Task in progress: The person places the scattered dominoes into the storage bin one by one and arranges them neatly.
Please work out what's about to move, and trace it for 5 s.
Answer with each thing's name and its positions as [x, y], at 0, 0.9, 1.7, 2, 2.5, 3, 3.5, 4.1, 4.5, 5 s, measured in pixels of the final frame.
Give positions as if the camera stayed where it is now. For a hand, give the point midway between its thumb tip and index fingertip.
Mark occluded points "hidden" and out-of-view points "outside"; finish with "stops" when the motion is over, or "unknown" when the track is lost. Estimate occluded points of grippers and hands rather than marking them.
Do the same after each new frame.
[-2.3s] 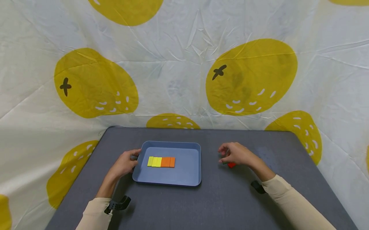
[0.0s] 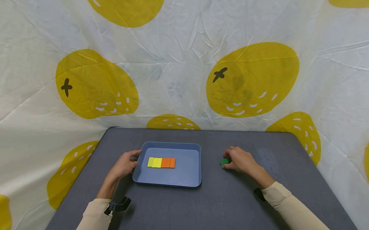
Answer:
green domino: [225, 162] [227, 159] [222, 159] [218, 158] [211, 155] [201, 154] [191, 156] [183, 158] [180, 160] [179, 162]
right hand: [228, 164] [230, 162] [224, 161] [222, 160] [214, 157] [204, 157] [193, 158] [186, 160] [183, 163] [182, 165]

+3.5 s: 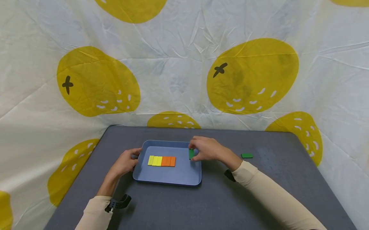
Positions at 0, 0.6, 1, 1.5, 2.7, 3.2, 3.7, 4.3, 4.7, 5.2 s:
green domino: [191, 154] [183, 156] [181, 159] [179, 160] stops
right hand: [194, 156] [186, 158] [184, 161] [183, 163] [180, 163] [184, 160] [193, 156] [209, 148] [218, 147] [231, 148]

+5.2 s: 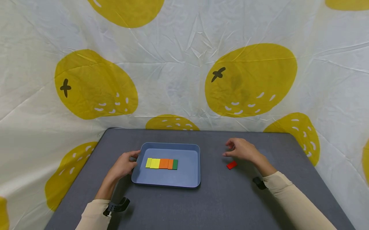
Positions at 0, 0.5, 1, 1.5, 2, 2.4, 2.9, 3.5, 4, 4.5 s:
green domino: hidden hidden [244, 155] [242, 155] [243, 155] [240, 154] [232, 153] [220, 151] [208, 151] [195, 155]
right hand: [229, 151] [240, 155] [248, 156] [245, 155] [246, 157] [243, 157] [235, 154] [222, 152] [210, 152] [197, 156]

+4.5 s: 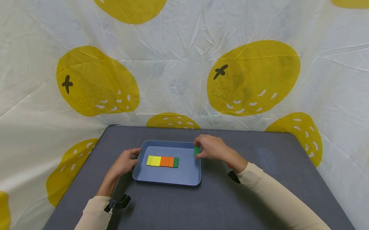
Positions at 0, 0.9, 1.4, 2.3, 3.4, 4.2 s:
green domino: [197, 151] [184, 157] [180, 162] stops
right hand: [199, 153] [186, 160] [183, 164] [182, 165] [203, 153] [227, 159]

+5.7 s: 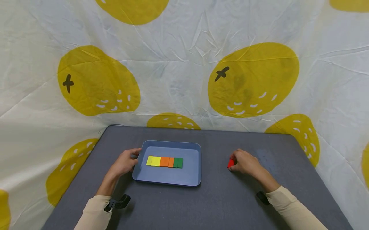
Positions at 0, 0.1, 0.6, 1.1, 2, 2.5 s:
red domino: [231, 164] [230, 164] [221, 159] [209, 156] [191, 158] [186, 161]
right hand: [234, 166] [233, 166] [224, 161] [213, 159] [194, 160] [190, 163]

